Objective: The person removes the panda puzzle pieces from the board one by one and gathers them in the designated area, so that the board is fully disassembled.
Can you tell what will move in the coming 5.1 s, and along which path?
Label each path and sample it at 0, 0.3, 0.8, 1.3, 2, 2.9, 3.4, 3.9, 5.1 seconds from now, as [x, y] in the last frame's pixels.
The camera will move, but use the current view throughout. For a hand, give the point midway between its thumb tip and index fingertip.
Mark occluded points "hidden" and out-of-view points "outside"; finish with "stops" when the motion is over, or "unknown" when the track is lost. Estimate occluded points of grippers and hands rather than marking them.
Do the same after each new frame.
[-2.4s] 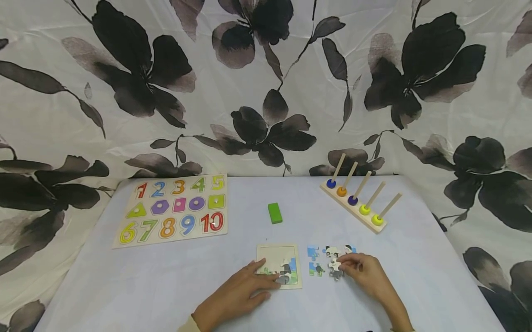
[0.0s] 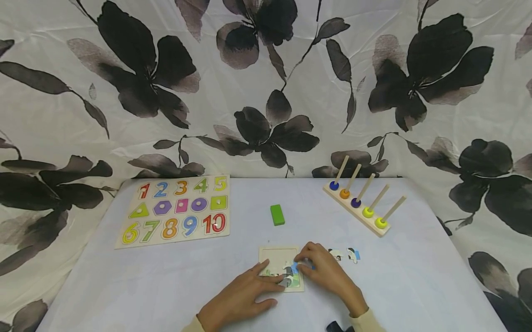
blue puzzle edge piece with panda arm: [292, 268] [292, 269] [291, 268] [292, 267] [292, 265] [327, 260] [351, 266] [357, 274] [357, 272]
right hand: [289, 263] [289, 262] [288, 261] [288, 264] [288, 260] [323, 255] [344, 258] [351, 265] [352, 261]

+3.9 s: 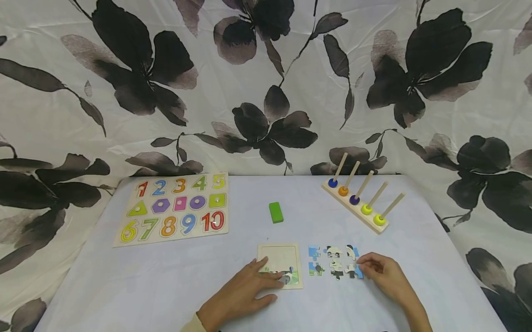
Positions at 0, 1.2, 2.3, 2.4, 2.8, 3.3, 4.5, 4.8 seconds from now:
light green leafy corner puzzle piece: [266, 270] [266, 270] [266, 270] [266, 270] [266, 270] [266, 273] [266, 270] [277, 261]
right hand: [349, 262] [350, 258] [278, 260] [271, 262] [263, 265] [263, 265] [262, 263] [273, 252]

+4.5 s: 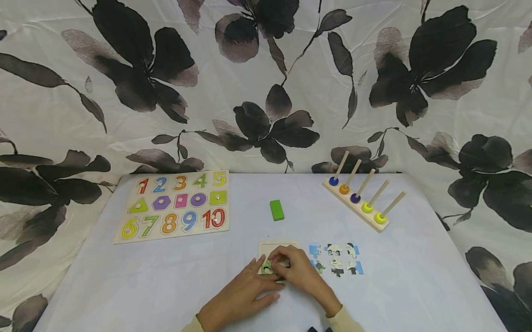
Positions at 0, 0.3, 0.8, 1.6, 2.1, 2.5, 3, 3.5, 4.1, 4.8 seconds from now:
light green leafy corner puzzle piece: [268, 267] [278, 259] [314, 268] [321, 285] stops
left hand: [273, 290] [275, 289] [271, 280] [262, 265] [269, 273] [271, 276] [272, 277] [277, 282] [281, 289] unknown
right hand: [263, 261] [274, 250] [308, 259] [318, 277] [316, 279] [316, 278] [303, 268] [280, 265] stops

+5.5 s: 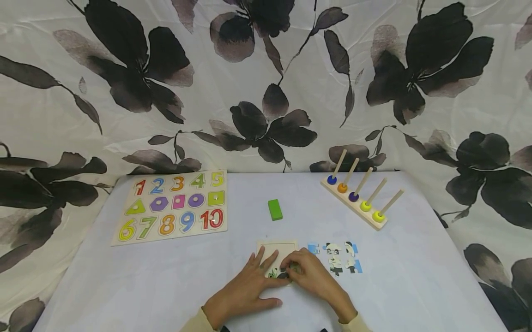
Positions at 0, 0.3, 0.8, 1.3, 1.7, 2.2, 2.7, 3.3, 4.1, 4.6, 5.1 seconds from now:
puzzle edge piece with black panda legs: [278, 274] [278, 273] [281, 268] [313, 265] [334, 276] [337, 286] stops
right hand: [276, 268] [275, 269] [279, 262] [310, 258] [330, 270] [333, 277] [333, 276] [320, 269] [282, 267] stops

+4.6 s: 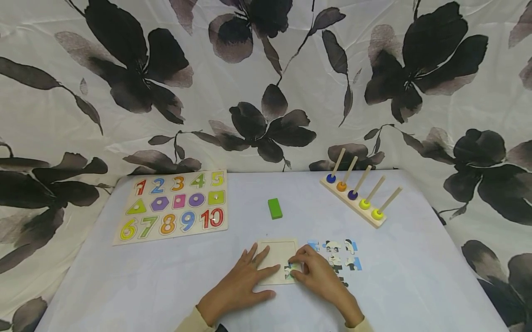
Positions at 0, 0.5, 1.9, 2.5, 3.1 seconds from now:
green grass corner puzzle piece: [291, 271] [290, 271] [305, 267] [342, 271] hidden
right hand: [282, 266] [282, 264] [298, 259] [336, 262] unknown

